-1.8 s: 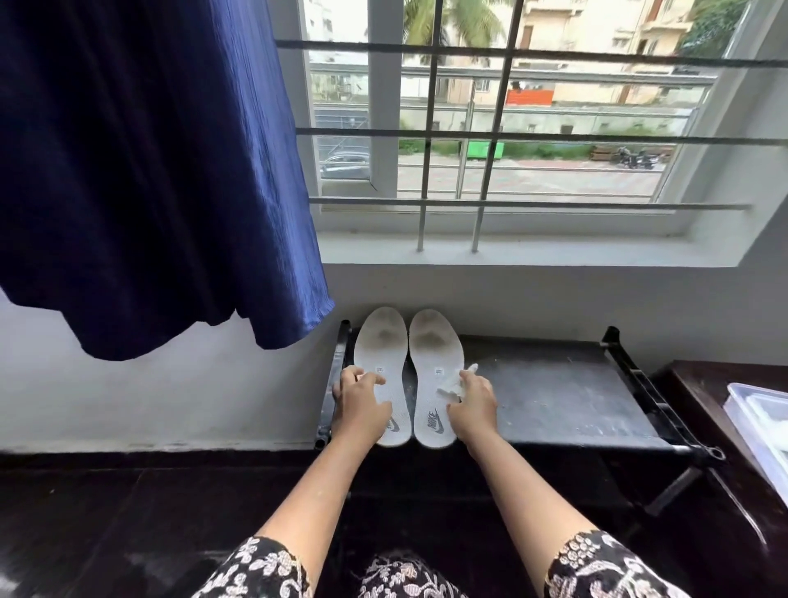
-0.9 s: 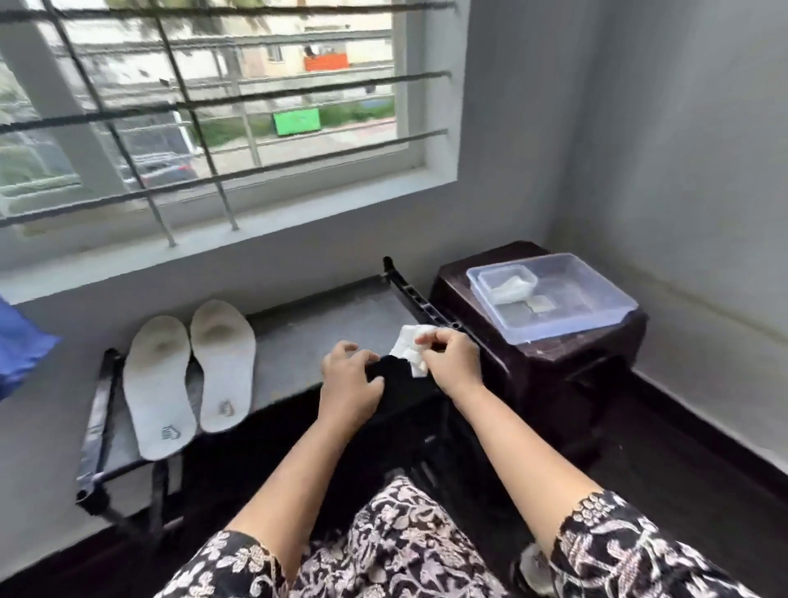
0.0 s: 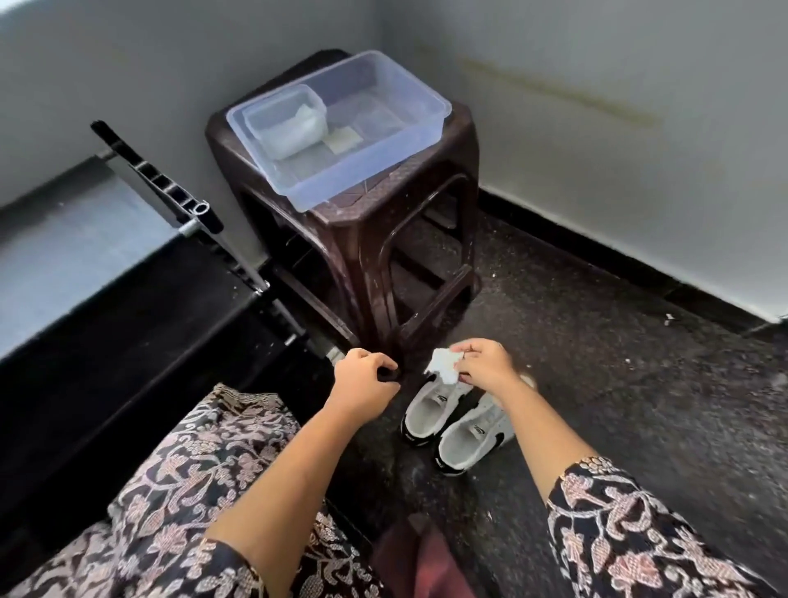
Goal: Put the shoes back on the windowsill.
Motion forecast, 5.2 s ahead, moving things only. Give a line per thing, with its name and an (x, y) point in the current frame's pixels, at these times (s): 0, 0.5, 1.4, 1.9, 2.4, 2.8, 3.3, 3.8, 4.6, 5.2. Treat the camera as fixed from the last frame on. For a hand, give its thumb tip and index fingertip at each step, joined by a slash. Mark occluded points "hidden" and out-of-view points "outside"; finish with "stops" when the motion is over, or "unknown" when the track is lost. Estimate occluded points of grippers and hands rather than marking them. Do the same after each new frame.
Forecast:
white tissue: (445, 365) (358, 189) (288, 132) (297, 125) stops
white Nike sneaker, left foot: (433, 407) (433, 407) (433, 407) (433, 407) (433, 407) (433, 407) (443, 382) (432, 375) (349, 396) outside
white Nike sneaker, right foot: (478, 434) (478, 434) (478, 434) (478, 434) (478, 434) (478, 434) (490, 411) (461, 419) (445, 405) (127, 359)
left hand: (396, 379)/(395, 362) (339, 207)/(330, 175) (215, 148)/(212, 125) (287, 192)/(291, 172) (425, 387)/(430, 371) (398, 402)/(410, 385) (390, 414)/(409, 396) (415, 405)/(433, 373) (364, 443)/(361, 368) outside
right hand: (459, 374)/(448, 355) (372, 199)/(354, 156) (272, 107)/(298, 109) (340, 131)/(329, 114) (457, 367)/(458, 346) (428, 449)/(427, 417) (433, 446)/(431, 432) (435, 403)/(432, 388) (405, 436)/(428, 351) unknown

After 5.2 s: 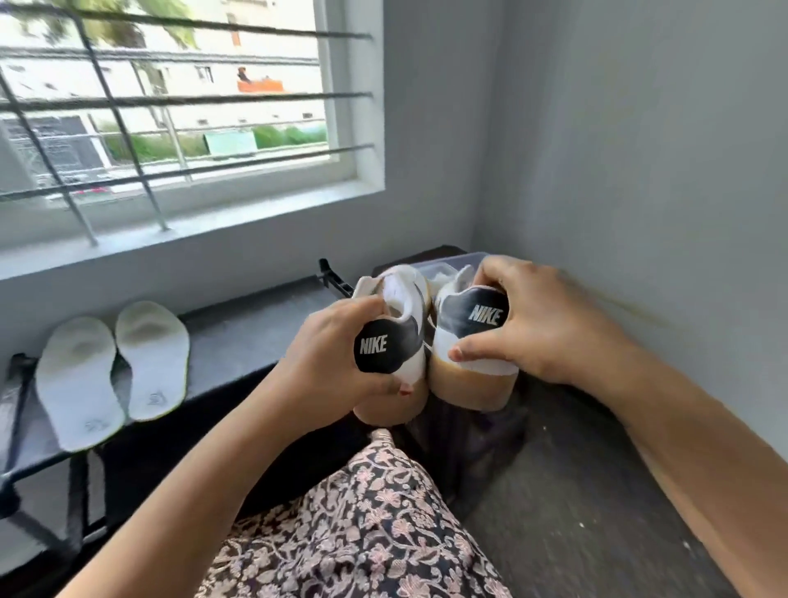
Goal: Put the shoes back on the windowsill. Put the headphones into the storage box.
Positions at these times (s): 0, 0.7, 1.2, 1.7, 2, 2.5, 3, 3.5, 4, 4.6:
white Nike sneaker, left foot: (392, 339) (240, 297) (244, 302) (257, 304) (264, 307) (265, 305) (264, 303) (269, 313) stops
white Nike sneaker, right foot: (473, 339) (302, 286) (313, 288) (315, 291) (316, 293) (316, 292) (316, 288) stops
left hand: (410, 391)/(395, 329) (285, 346)/(267, 327) (290, 342)/(273, 324) (300, 344)/(287, 327) (306, 338)/(295, 322) (307, 330)/(299, 313) (291, 349)/(294, 307) (288, 459)/(293, 450) (223, 570)/(230, 570) outside
right hand: (444, 351)/(473, 303) (322, 326)/(316, 302) (329, 318)/(324, 299) (332, 318)/(329, 300) (332, 318)/(329, 298) (334, 322)/(329, 301) (338, 333)/(326, 282) (301, 444)/(301, 445) (263, 542)/(260, 550) outside

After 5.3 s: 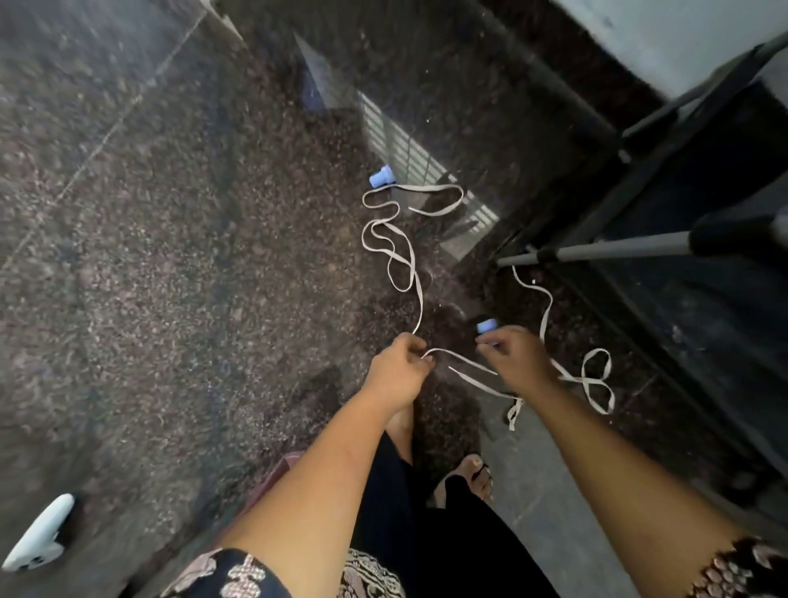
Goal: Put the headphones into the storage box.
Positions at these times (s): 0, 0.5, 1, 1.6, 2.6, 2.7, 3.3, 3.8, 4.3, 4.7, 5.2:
small blue earbud: (488, 328) (284, 284) (287, 260) hidden hidden hidden hidden hidden hidden hidden hidden
small blue earbud: (382, 178) (382, 178) (375, 190) outside hidden hidden hidden hidden hidden hidden hidden
left hand: (431, 357)/(428, 350) (307, 270)/(308, 281) (300, 252)/(303, 247) (98, 65)/(67, 18) unknown
right hand: (483, 349)/(481, 342) (351, 257)/(363, 266) (382, 186)/(379, 177) outside/(300, 11) unknown

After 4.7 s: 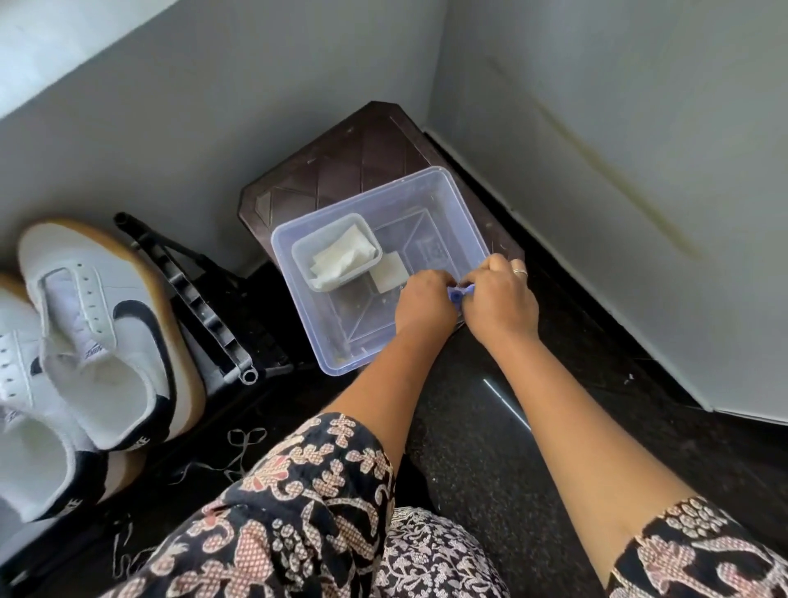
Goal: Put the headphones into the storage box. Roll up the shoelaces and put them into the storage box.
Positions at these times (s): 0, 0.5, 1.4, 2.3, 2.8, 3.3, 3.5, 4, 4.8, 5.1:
small blue earbud: (453, 295) (448, 315) stops
white shoelace: (232, 456) (232, 456) (232, 456) outside outside outside outside hidden hidden hidden
left hand: (445, 300)/(450, 285) (242, 468)/(221, 447) outside outside unknown
right hand: (467, 290)/(470, 279) (250, 438)/(228, 425) (245, 523)/(237, 516) outside outside unknown

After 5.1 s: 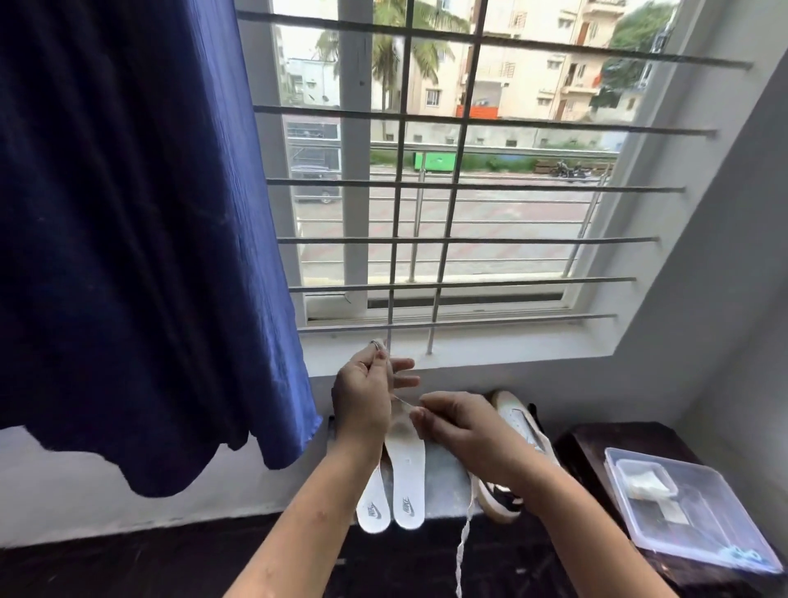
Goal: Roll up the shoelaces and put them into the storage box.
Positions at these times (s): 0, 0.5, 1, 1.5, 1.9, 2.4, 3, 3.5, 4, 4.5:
white shoelace: (396, 388) (421, 399) (424, 397) (397, 375) (443, 396) (393, 361) (393, 355) (425, 399) (414, 394) (416, 405)
left hand: (378, 348)/(404, 357) (415, 391)/(446, 384) (411, 395)/(434, 409) (386, 358)/(409, 344) (437, 386)/(468, 384) (384, 344)/(408, 342) (383, 340)/(406, 325) (429, 394)/(451, 394) (413, 391)/(441, 372) (416, 407)/(444, 393)
right hand: (409, 408)/(429, 438) (428, 386)/(420, 400) (426, 369)/(435, 394) (408, 414)/(415, 441) (445, 343)/(451, 367) (416, 391)/(432, 418) (399, 395)/(405, 419) (423, 342)/(426, 356) (415, 387)/(413, 398) (428, 409)/(423, 387)

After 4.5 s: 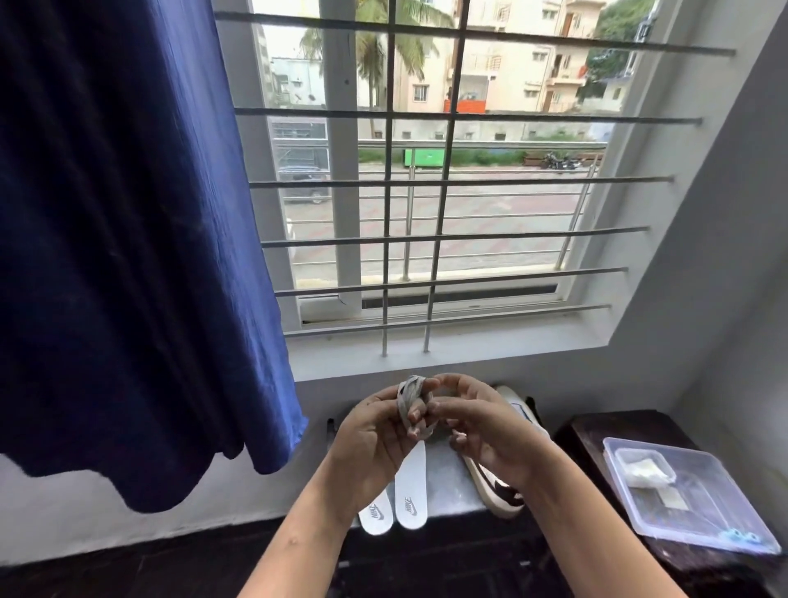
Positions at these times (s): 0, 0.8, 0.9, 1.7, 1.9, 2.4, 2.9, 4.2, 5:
white shoelace: (414, 406) (441, 414) (442, 415) (493, 406) (498, 405) (505, 409) (562, 424) (648, 519) (646, 504)
left hand: (413, 409)/(441, 394) (439, 420)/(465, 406) (440, 421)/(467, 405) (491, 416)/(521, 401) (495, 415)/(530, 400) (505, 417)/(538, 401) (562, 428)/(593, 414) (639, 502)/(652, 500) (600, 521)/(610, 518)
right hand: (425, 410)/(420, 388) (450, 434)/(445, 407) (450, 437)/(450, 411) (500, 427)/(491, 397) (507, 427)/(501, 397) (515, 417)/(512, 412) (563, 424)/(564, 416) (657, 514)/(657, 512) (662, 501)/(656, 491)

